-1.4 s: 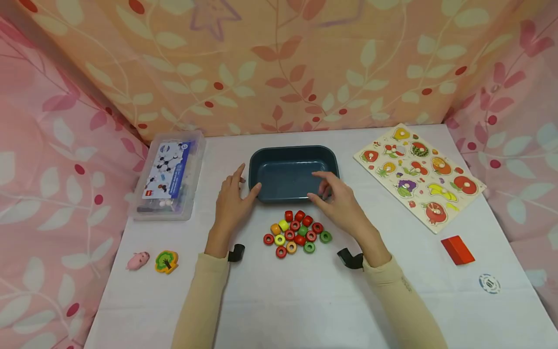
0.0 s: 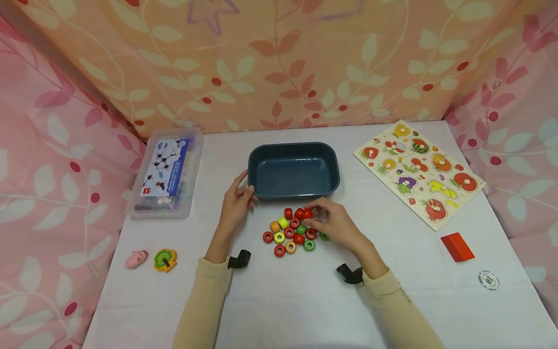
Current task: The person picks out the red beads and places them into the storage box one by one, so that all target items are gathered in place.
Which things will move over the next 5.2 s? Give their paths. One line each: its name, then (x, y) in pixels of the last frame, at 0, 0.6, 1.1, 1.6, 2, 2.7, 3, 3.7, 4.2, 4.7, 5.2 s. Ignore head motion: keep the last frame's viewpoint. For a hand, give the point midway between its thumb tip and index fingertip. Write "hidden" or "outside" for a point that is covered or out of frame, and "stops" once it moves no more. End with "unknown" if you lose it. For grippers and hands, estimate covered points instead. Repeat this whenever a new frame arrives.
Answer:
red bead: (308, 214) (298, 176) (274, 175) (263, 176) stops
red bead: (299, 213) (299, 213) (299, 213) (299, 213) (299, 213) (299, 213) (303, 213) (298, 204) (285, 173) (276, 177) (274, 176)
right hand: (303, 217) (292, 177) (270, 174) (264, 175) (271, 174) (297, 215) (298, 214) (295, 208) (283, 175) (274, 179) (273, 177)

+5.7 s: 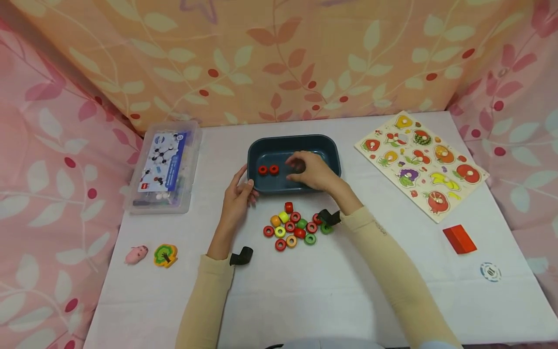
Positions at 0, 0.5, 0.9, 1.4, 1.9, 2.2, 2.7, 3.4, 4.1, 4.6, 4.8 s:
red bead: (317, 219) (317, 219) (317, 219) (318, 218) (309, 176) (295, 164) (285, 168) stops
right hand: (285, 171) (310, 203) (316, 221) (315, 222) (304, 178) (290, 165) (281, 169) (296, 173) (298, 235) stops

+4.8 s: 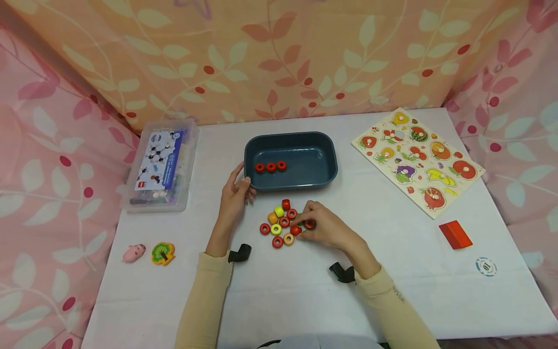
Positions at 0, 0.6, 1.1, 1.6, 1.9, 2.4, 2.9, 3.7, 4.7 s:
red bead: (296, 230) (303, 193) (296, 157) (289, 161) (282, 159) stops
red bead: (292, 213) (292, 213) (292, 213) (292, 213) (292, 213) (292, 213) (292, 213) (292, 214) (291, 158)
right hand: (293, 234) (298, 194) (292, 159) (285, 163) (281, 161) (284, 162) (289, 202) (288, 216) (287, 159)

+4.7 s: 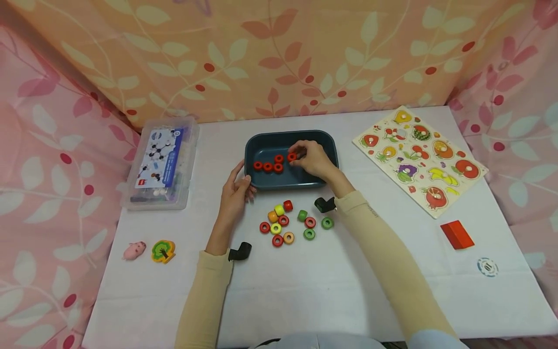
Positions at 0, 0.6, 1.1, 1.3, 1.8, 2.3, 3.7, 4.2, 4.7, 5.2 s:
red bead: (288, 206) (288, 206) (288, 206) (288, 206) (287, 205) (286, 206) (297, 159) stops
right hand: (288, 158) (286, 161) (289, 174) (288, 188) (286, 208) (281, 209) (294, 160) (294, 161) (303, 199) (308, 224)

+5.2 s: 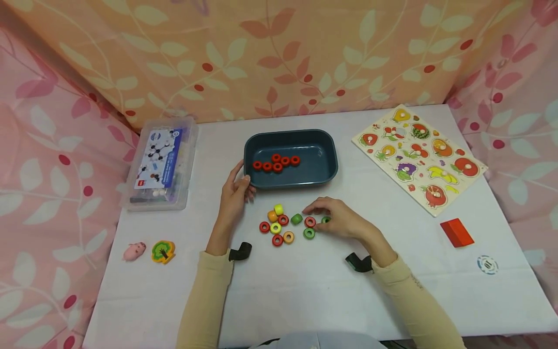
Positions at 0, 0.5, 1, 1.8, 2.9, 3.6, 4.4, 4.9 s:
red bead: (310, 222) (311, 212) (307, 171) (289, 169) stops
red bead: (283, 220) (283, 220) (283, 220) (283, 220) (283, 220) (283, 220) (303, 165) (299, 166)
right hand: (307, 223) (309, 215) (304, 174) (287, 171) (289, 210) (280, 222) (300, 168) (297, 167)

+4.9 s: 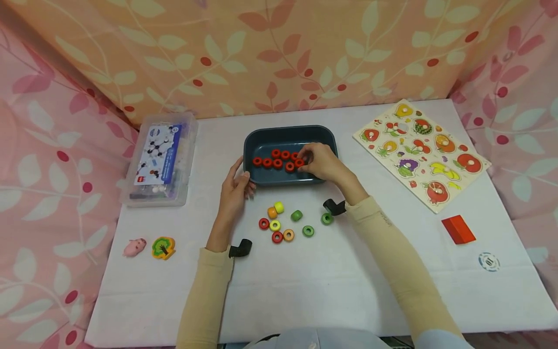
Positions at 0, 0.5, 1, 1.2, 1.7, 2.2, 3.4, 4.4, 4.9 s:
red bead: (263, 223) (263, 223) (263, 223) (263, 223) (263, 223) (262, 220) (301, 154) (295, 161) (291, 165)
right hand: (297, 164) (298, 165) (284, 178) (275, 200) (260, 226) (258, 224) (295, 156) (281, 181) (273, 238)

